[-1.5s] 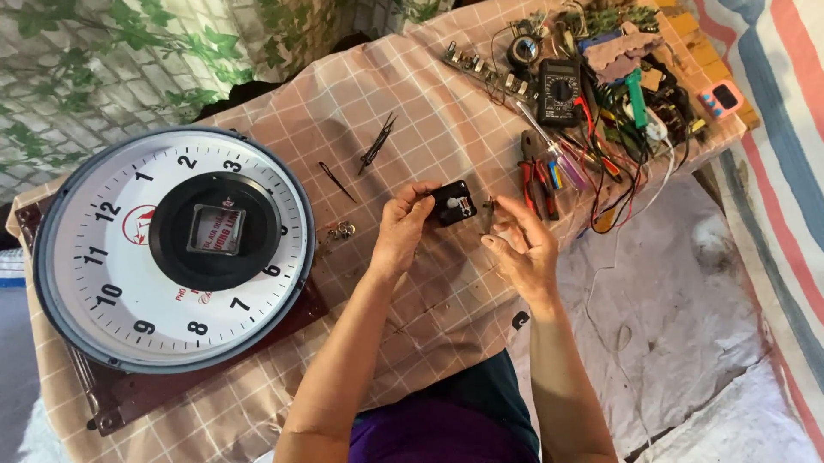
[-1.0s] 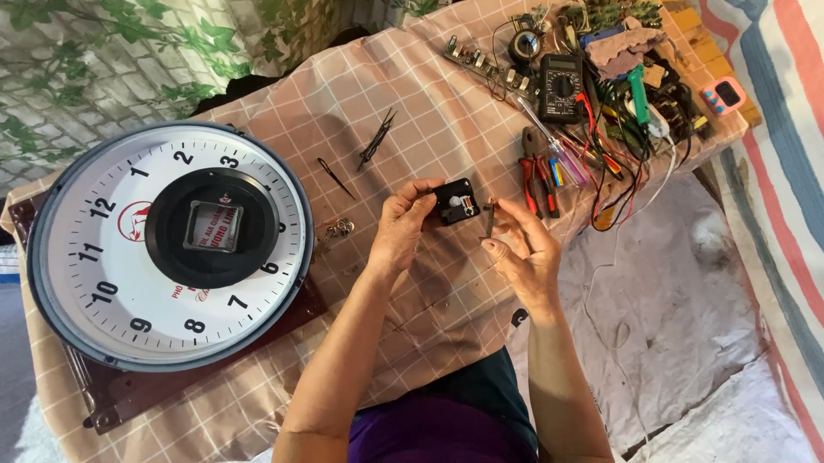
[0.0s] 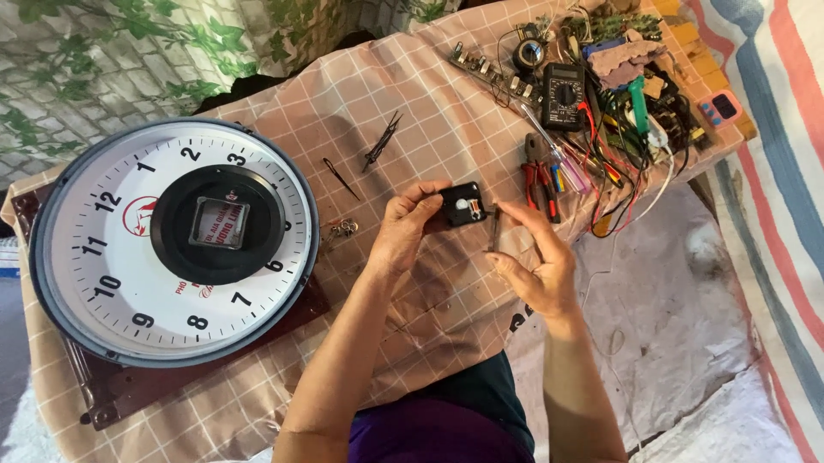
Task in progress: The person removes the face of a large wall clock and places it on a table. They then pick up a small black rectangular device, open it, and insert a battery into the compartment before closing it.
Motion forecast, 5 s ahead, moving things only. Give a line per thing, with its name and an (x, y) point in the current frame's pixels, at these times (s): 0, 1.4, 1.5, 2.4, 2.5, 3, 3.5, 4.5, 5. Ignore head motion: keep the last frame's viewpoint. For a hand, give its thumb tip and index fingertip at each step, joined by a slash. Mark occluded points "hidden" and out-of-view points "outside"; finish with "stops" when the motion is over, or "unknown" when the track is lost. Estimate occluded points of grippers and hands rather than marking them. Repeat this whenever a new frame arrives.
translucent smoky plastic cover: (496, 229) (505, 212) (499, 212) (497, 200) stops
left hand: (440, 195)/(448, 186) (441, 207)/(445, 188) (437, 204)/(442, 185) (441, 206)/(446, 186) (442, 206)/(446, 185) (441, 207)/(449, 187) (436, 205)/(445, 188) (452, 203)/(449, 182) (460, 210)/(446, 181)
right hand: (488, 251)/(506, 203) (494, 219)/(508, 197) (492, 221)/(501, 195) (528, 239)/(535, 224) (524, 244)/(529, 229) (491, 243)/(495, 226) (466, 220)/(469, 198) (468, 213)/(471, 190) (469, 212)/(472, 189)

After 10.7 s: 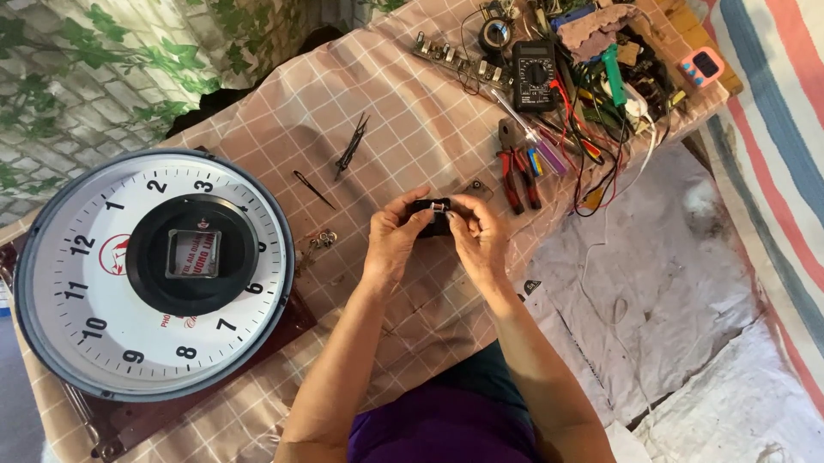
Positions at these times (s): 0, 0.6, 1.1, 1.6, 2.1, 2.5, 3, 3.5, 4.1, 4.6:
translucent smoky plastic cover: (474, 192) (474, 192) (474, 192) (474, 192) (474, 192) (474, 192) (472, 197) (457, 209) (438, 215) (440, 226)
left hand: (436, 211)/(430, 191) (435, 209)/(430, 196) (443, 207)/(438, 199) (441, 208)/(437, 200) (436, 207)/(433, 200) (418, 197)/(423, 192) (404, 194)/(418, 191) (406, 198)/(419, 190) (410, 200)/(421, 188) (417, 202)/(430, 193)
right hand: (456, 217)/(458, 201) (440, 227)/(455, 198) (445, 229)/(455, 196) (448, 229)/(448, 198) (448, 226)/(453, 196) (474, 208)/(487, 176) (471, 210)/(480, 179) (451, 227)/(468, 189) (440, 232)/(453, 190) (448, 244)/(444, 191)

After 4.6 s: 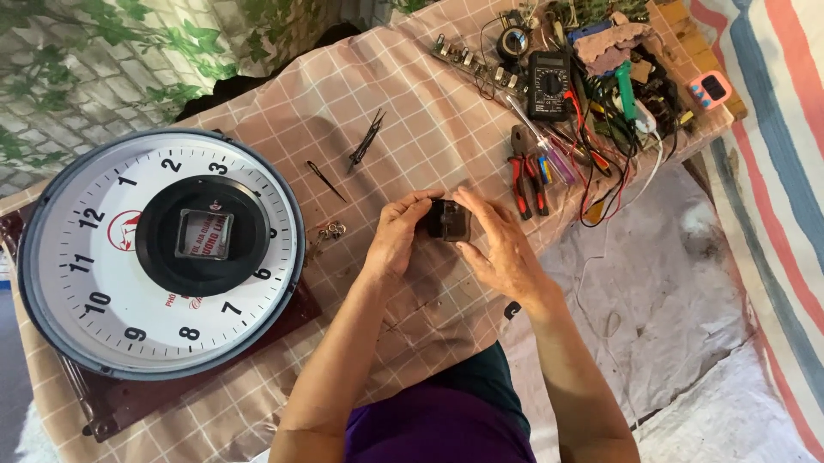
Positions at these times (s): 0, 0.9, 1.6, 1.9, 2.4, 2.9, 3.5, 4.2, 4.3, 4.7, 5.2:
small black clock movement: (442, 219) (440, 222) (443, 222) (442, 222) (461, 205) (458, 205) (456, 209) (445, 212) stops
translucent smoky plastic cover: (455, 221) (446, 224) (445, 225) (444, 225) (466, 210) (460, 209) (458, 213) (446, 217) stops
left hand: (428, 199)/(441, 192) (453, 212)/(447, 200) (452, 214)/(447, 200) (448, 214)/(444, 199) (430, 191)/(438, 184) (459, 212)/(450, 199) (460, 213)/(454, 193) (433, 208)/(444, 191) (432, 208)/(443, 190) (439, 213)/(449, 188) (447, 210)/(448, 186)
right hand: (457, 242)/(458, 190) (451, 244)/(448, 190) (453, 220)/(455, 207) (453, 219)/(453, 208) (477, 207)/(477, 198) (471, 213)/(481, 207) (476, 209)/(472, 214) (465, 216)/(463, 208) (462, 220)/(460, 208) (454, 220)/(456, 208) (452, 226)/(460, 213)

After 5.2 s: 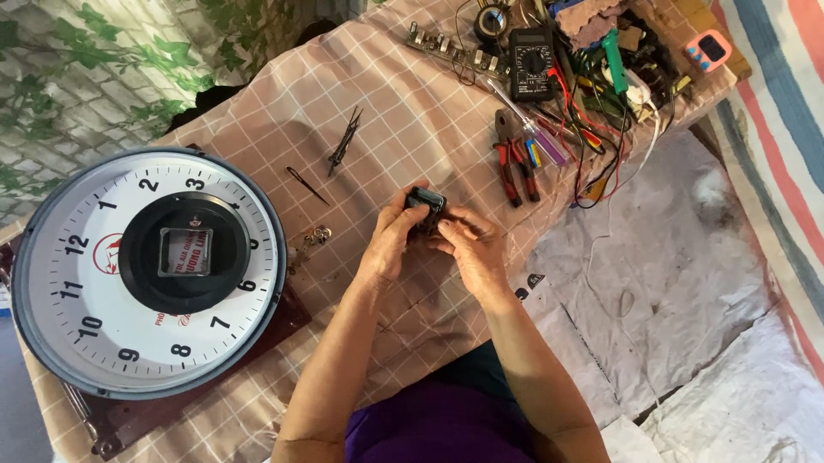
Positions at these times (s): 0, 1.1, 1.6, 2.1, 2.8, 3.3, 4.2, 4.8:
translucent smoky plastic cover: (424, 213) (423, 213) (430, 206) (419, 210) (428, 207) (440, 203) stops
left hand: (428, 207)/(429, 182) (438, 201)/(428, 183) (414, 208)/(425, 165) (397, 195)/(420, 168) (395, 199)/(427, 172) (423, 216)/(436, 183) (423, 225)/(437, 184) (423, 212)/(444, 183)
right hand: (437, 222)/(444, 209) (430, 222)/(435, 212) (442, 217)/(457, 197) (402, 238)/(427, 196) (422, 228)/(436, 200) (434, 224)/(449, 197) (445, 226)/(461, 200) (447, 220)/(457, 196)

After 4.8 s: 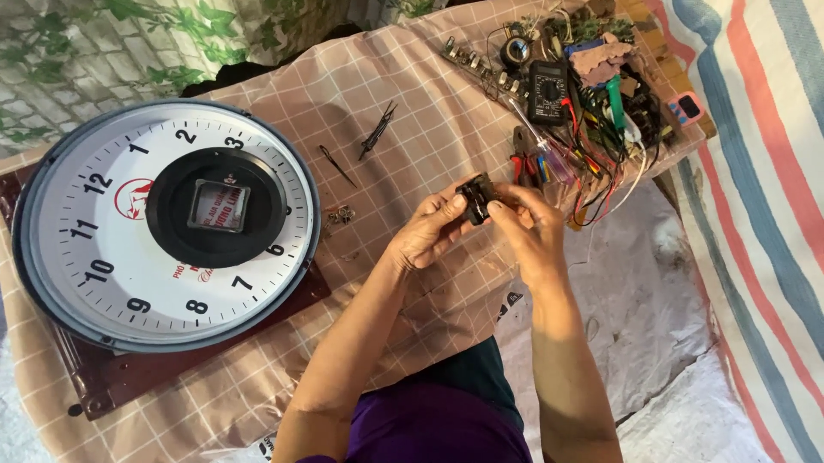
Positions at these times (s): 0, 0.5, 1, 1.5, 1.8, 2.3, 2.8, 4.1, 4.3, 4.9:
small black clock movement: (475, 199) (471, 195) (472, 195) (469, 193) (469, 193) (467, 193) (470, 192) (459, 195) (462, 198) (465, 209)
translucent smoky plastic cover: (483, 194) (486, 190) (488, 187) (490, 186) (495, 182) (483, 185) (475, 191) (454, 196) (457, 199) (462, 210)
left hand: (471, 191)/(486, 172) (457, 201)/(472, 172) (459, 201)/(476, 168) (453, 193)/(474, 164) (454, 193)/(473, 164) (458, 198)/(472, 163) (461, 202)/(471, 166) (455, 181)/(464, 188) (457, 186)/(464, 194) (466, 196)/(473, 201)

